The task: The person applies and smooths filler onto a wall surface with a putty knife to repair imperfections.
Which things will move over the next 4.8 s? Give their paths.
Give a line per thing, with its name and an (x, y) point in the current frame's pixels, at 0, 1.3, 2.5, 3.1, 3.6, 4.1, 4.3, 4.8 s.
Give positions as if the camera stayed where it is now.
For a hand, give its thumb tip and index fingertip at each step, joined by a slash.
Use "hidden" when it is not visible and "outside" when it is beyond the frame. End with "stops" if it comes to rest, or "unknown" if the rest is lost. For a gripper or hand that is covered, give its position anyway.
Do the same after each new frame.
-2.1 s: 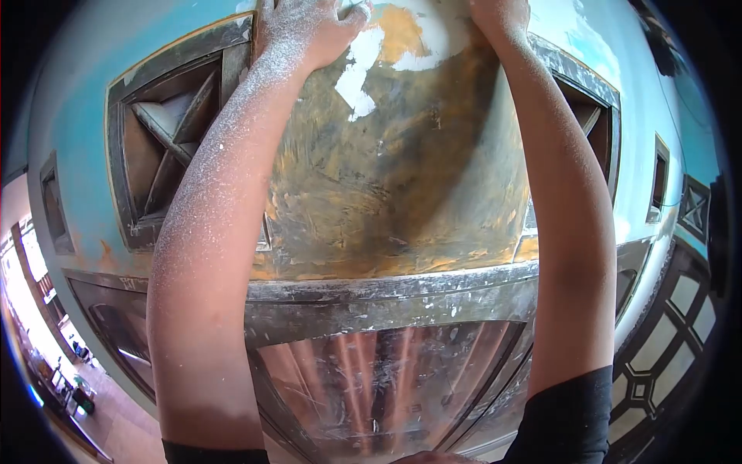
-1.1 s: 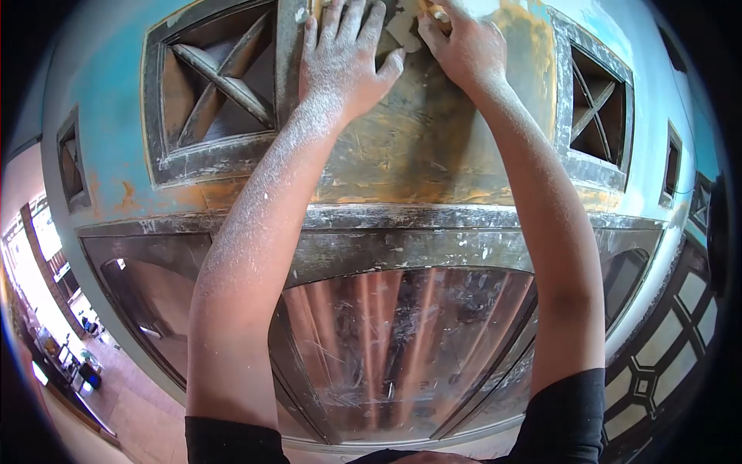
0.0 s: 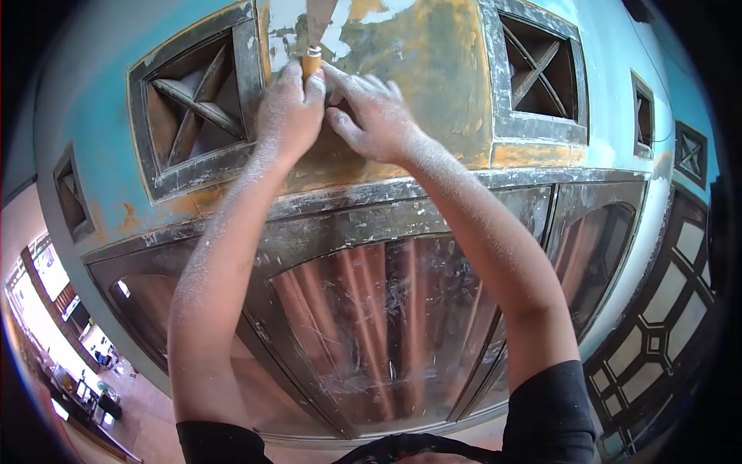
putty knife with yellow-orange handle: (313, 49) hidden hidden hidden hidden hidden (429, 5) (441, 23)
left hand: (318, 71)/(302, 69) (296, 2)/outside outside outside outside (404, 16)/outside (431, 24)/(419, 9) (373, 25)/(371, 1)
right hand: (338, 109)/(331, 59) (420, 67)/(422, 36) (414, 31)/outside (421, 32)/(424, 0) (422, 32)/(426, 1) (441, 25)/(432, 2) (438, 44)/(438, 10) (439, 53)/(447, 30)

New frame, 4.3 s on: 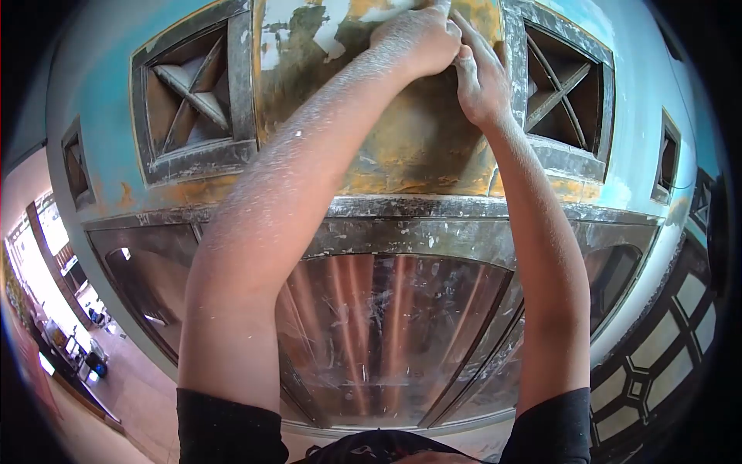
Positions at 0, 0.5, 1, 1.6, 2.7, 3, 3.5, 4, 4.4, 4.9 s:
putty knife with yellow-orange handle: (442, 5) (452, 27) (505, 5) (545, 31) (595, 60) (602, 66) (615, 51) (618, 44) (592, 21) (562, 3)
left hand: (440, 27)/(431, 9) (372, 24)/outside (363, 31)/outside (361, 38)/(367, 0) (496, 114)/(507, 71) unknown
right hand: (445, 51)/(450, 11) (446, 61)/(459, 36) (484, 21)/(506, 10) (531, 46)/(552, 38) (587, 70)/(597, 62) (599, 74)/(604, 66) (612, 58)/(618, 54) (618, 51)/(619, 45) (588, 27)/(591, 22) outside

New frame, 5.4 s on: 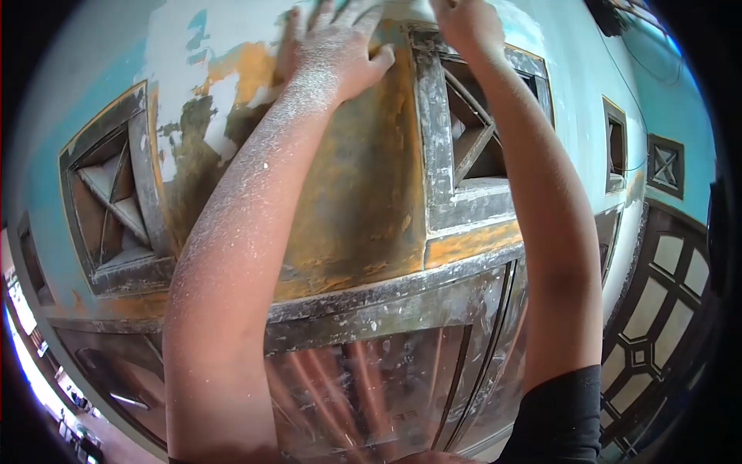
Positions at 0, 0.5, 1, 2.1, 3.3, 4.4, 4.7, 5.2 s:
putty knife with yellow-orange handle: (432, 10) (365, 7) (347, 44) (316, 94) (244, 88) (272, 168) (302, 214) (281, 214)
left hand: (384, 49)/(365, 0) (225, 86)/(213, 41) (212, 140)/(188, 88) (224, 170)/(200, 124) (223, 174)/(199, 127) (221, 183)/(202, 138) (227, 210)/(200, 163) (230, 232)/(203, 185)
right hand: outside (358, 12)/outside (347, 52)/(342, 18) (323, 129)/(335, 104) (238, 102)/(249, 88) (281, 212)/(281, 191) (311, 258)/(310, 238) (292, 255)/(291, 238)

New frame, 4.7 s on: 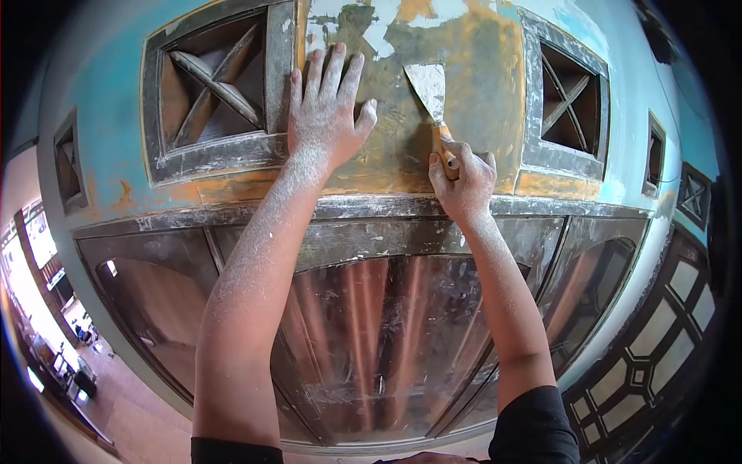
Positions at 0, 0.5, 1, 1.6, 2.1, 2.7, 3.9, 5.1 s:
putty knife with yellow-orange handle: (437, 118) (425, 110) (428, 106) (415, 94) (412, 88) (420, 98) (321, 74) (338, 65)
left hand: (366, 100)/(358, 52) (363, 120)/(355, 70) (364, 121)/(355, 71) unknown
right hand: (434, 158)/(441, 139) (424, 148)/(430, 132) (438, 141)/(434, 104) (427, 127)/(410, 88) (427, 123)/(409, 90) (424, 136)/(422, 91) (447, 89)/(450, 53) unknown

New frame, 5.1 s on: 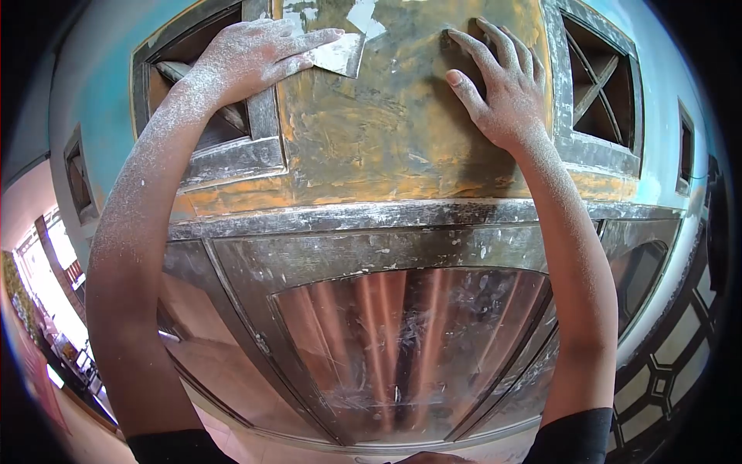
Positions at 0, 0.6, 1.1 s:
left hand: (304, 62)/(332, 29) (299, 78)/(326, 41) (300, 67)/(325, 37)

